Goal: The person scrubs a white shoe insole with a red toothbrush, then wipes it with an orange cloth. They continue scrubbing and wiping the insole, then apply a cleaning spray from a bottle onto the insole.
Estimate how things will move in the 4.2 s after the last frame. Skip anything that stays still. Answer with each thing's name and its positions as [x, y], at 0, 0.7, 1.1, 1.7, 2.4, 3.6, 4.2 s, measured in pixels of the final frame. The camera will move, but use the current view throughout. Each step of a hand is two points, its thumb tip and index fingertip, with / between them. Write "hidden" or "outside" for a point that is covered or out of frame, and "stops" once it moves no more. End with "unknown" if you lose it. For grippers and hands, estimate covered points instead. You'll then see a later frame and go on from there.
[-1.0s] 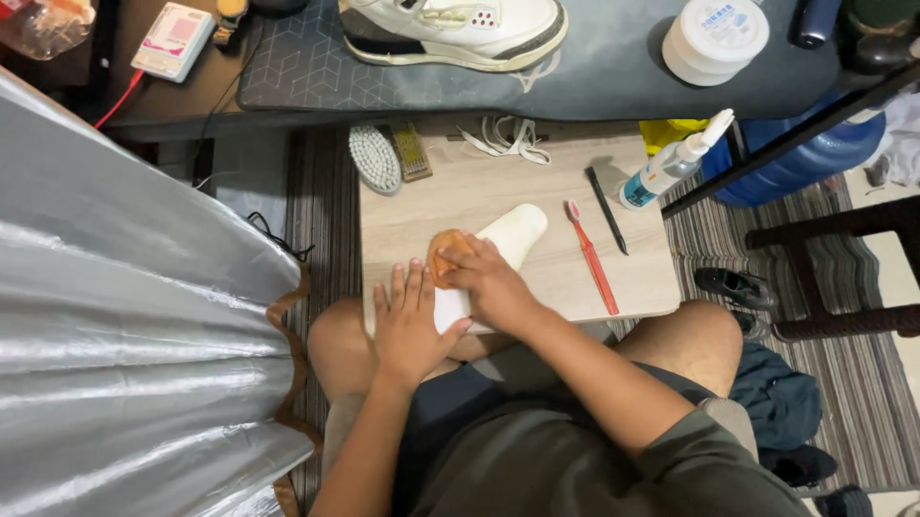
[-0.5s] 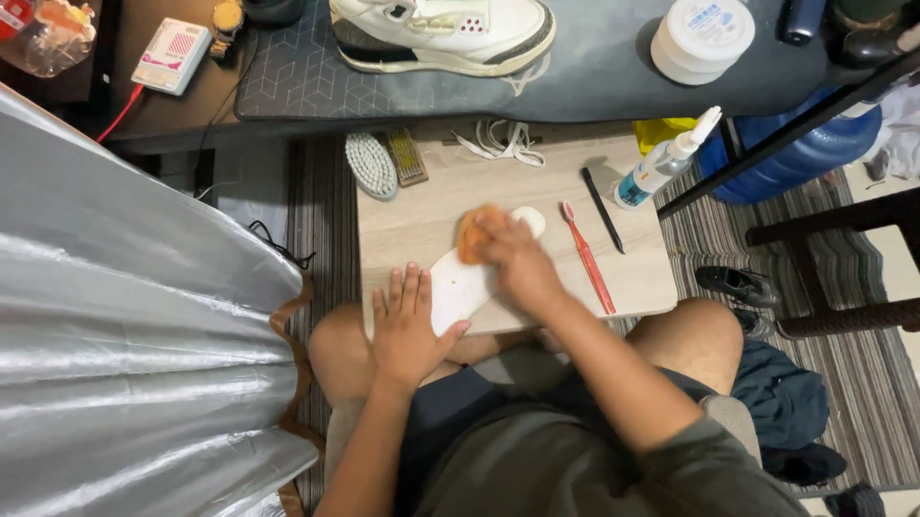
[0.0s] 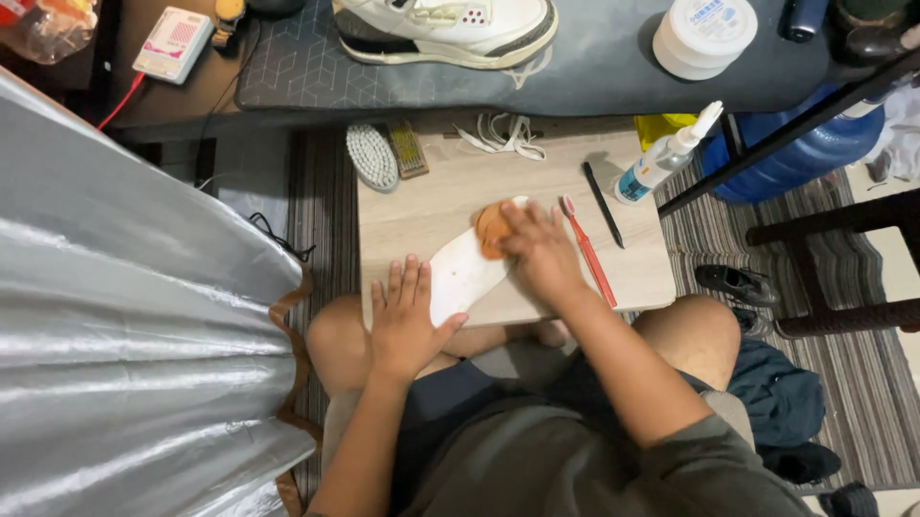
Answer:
white shoe insole: [467, 267] [468, 263] [470, 272] [499, 266] [464, 291] [460, 268] [459, 267]
orange cloth: [496, 230] [505, 230] [460, 184] [468, 188] stops
spray bottle with blue label: [660, 162] [660, 162] [660, 162] [660, 162] [660, 162] [606, 306] [558, 324]
left hand: [467, 318]/[425, 267] [469, 312]/[419, 269] [497, 349]/[437, 304] [529, 381]/[516, 334] [493, 327]/[467, 255] [481, 283]/[457, 243] [488, 293]/[460, 241]
right hand: [515, 250]/[500, 247] [524, 250]/[503, 237] [478, 218]/[471, 181] [531, 323]/[539, 281] [510, 265]/[499, 230] [579, 269]/[584, 257] [526, 285]/[529, 278]

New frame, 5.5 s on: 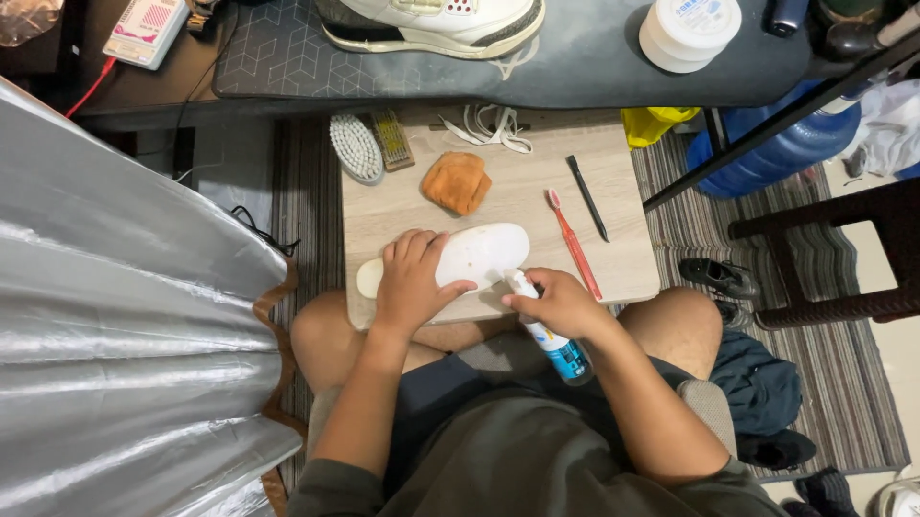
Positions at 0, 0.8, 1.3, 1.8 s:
spray bottle with blue label: [552, 333] [631, 126] stops
right hand: [511, 307]/[520, 301] [636, 105]/[663, 67] [621, 183]/[631, 176] [572, 286]/[573, 255]

